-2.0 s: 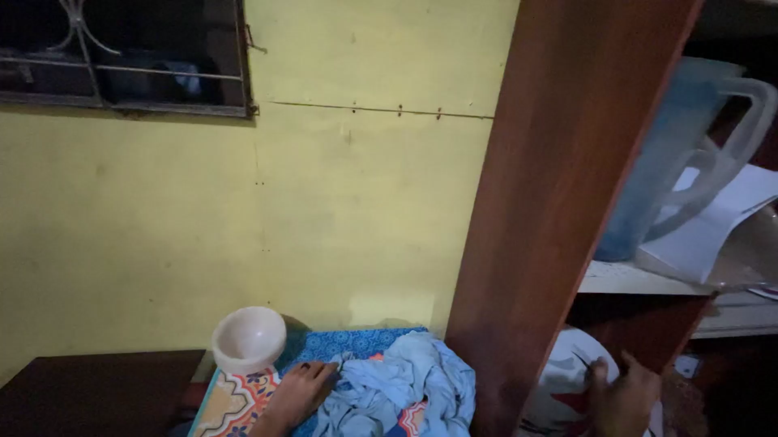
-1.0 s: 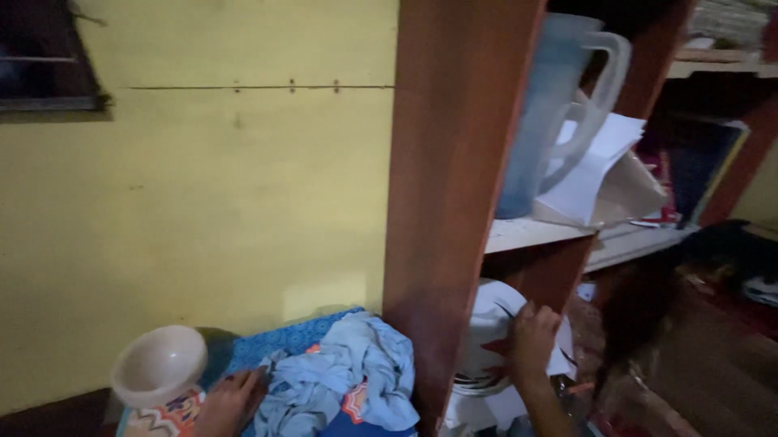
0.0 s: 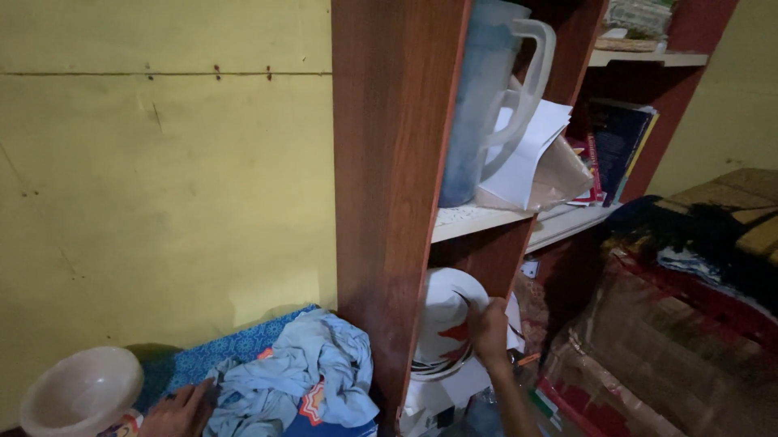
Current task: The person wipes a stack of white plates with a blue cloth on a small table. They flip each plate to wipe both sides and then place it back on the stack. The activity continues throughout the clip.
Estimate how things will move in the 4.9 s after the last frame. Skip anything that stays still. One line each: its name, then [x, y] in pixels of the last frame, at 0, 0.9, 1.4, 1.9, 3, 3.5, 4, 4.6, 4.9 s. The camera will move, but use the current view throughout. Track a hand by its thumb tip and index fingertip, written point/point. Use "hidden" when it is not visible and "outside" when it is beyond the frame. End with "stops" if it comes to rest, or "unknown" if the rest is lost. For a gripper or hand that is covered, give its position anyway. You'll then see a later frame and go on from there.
stack of white plates with red and black pattern: [442, 323] [517, 345] [261, 338] [229, 340] [233, 375] stops
light blue cloth: [295, 374] [295, 374] [295, 374] [295, 374] [277, 348] [304, 357] [310, 353] [306, 360] [309, 348]
left hand: [209, 406]/[208, 376] [217, 412]/[215, 379] [226, 401]/[226, 377] [155, 368]/[184, 351] [165, 374]/[186, 366] [164, 379]/[181, 372] stops
right hand: [472, 305]/[484, 305] [597, 361]/[604, 361] [327, 327]/[320, 324] [289, 368]/[290, 367] [257, 311]/[260, 307] [251, 399]/[247, 386] [260, 381]/[267, 361] [259, 405]/[257, 390] [266, 351]/[267, 329]

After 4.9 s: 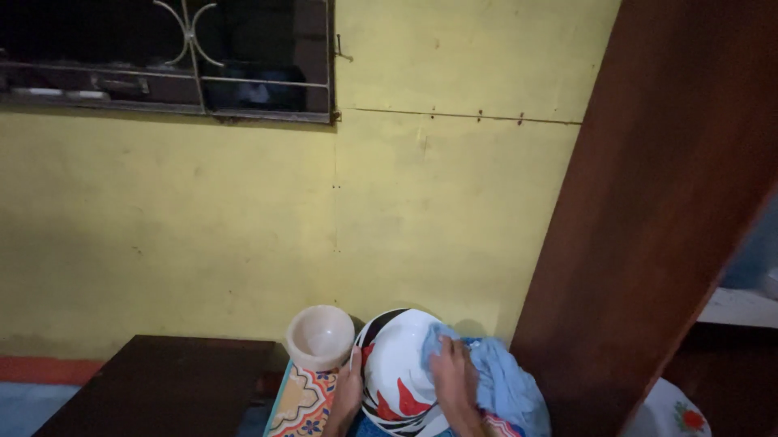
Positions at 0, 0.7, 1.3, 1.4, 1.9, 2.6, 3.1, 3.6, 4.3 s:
light blue cloth: [492, 379] [485, 383] [483, 386] [483, 384] [485, 389] [486, 388] [494, 387] [493, 388] [486, 404]
right hand: [433, 361]/[438, 341] [415, 387]/[420, 374] [407, 409]/[412, 402] [413, 401]/[417, 390] [413, 407]/[417, 398] [411, 400]/[418, 387] [426, 387]/[434, 372] [426, 389]/[436, 371] [413, 426]/[421, 408]

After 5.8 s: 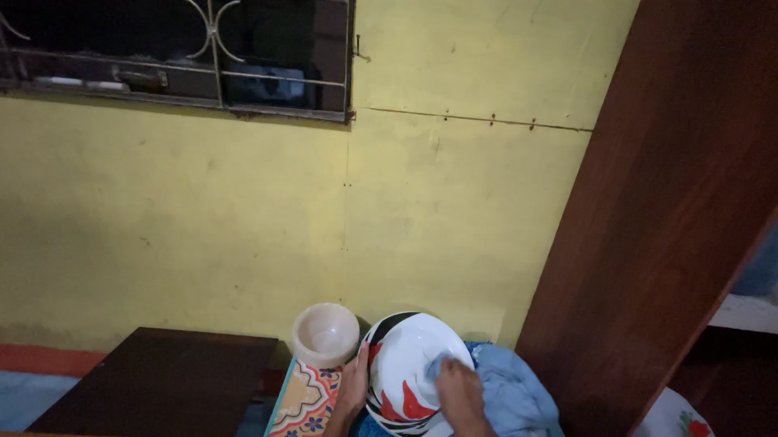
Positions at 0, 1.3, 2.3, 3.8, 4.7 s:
light blue cloth: [501, 388] [484, 388] [493, 390] stops
right hand: [441, 373]/[444, 368] [395, 389]/[396, 376] [413, 396]/[415, 381] [421, 382]/[430, 369] [413, 395]/[418, 383]

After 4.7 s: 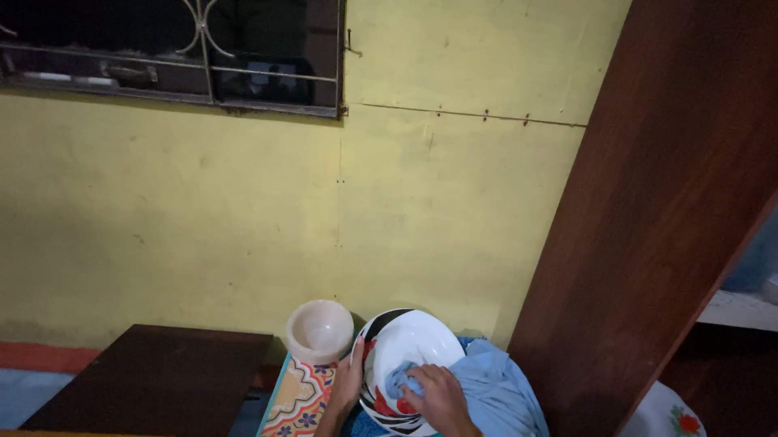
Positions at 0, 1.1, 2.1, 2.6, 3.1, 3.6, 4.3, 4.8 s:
light blue cloth: [485, 386] [480, 380] [467, 376] [469, 376] [480, 390] [493, 371] [484, 383] [488, 382]
right hand: [404, 390]/[410, 378] [407, 350]/[414, 338] [392, 351]/[386, 327] [392, 352]/[388, 325] [392, 415]/[386, 397] [440, 334]/[445, 328] [415, 404]/[402, 386] [427, 375]/[421, 351]

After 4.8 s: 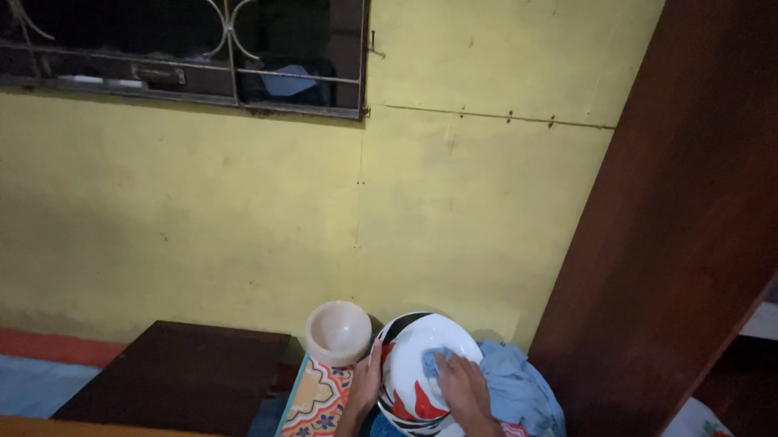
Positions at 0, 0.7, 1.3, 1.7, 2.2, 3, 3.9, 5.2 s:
right hand: [444, 377]/[439, 353] [458, 373]/[462, 357] [418, 404]/[419, 392] [456, 374]/[463, 352] [421, 386]/[427, 366] [419, 376]/[428, 368] [437, 398]/[435, 377] [424, 383]/[414, 349]

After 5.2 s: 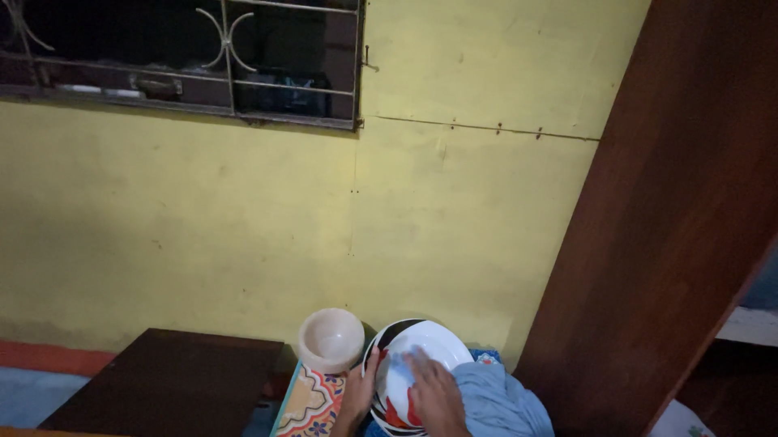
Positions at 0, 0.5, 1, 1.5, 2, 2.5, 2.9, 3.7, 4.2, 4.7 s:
stack of white plates with red and black pattern: [417, 378] [414, 376] [416, 379] [416, 379] [418, 379] [424, 386] stops
light blue cloth: [491, 397] [497, 393] [489, 398] [495, 399] [493, 403] [501, 396] [488, 403] [497, 392] [500, 400] [506, 391]
left hand: [374, 353]/[383, 361] [372, 353]/[378, 361] [372, 353]/[381, 364] [372, 352]/[383, 360] [370, 353]/[382, 363] [374, 354]/[391, 372] [376, 358]/[388, 386] [380, 368]/[382, 391] stops
right hand: [416, 390]/[407, 356] [436, 378]/[430, 352] [422, 395]/[412, 372] [425, 384]/[427, 363] [413, 402]/[406, 381] [443, 375]/[446, 344] [402, 421]/[389, 395] [422, 356]/[433, 346] [433, 431]/[436, 415] [447, 362]/[456, 347]

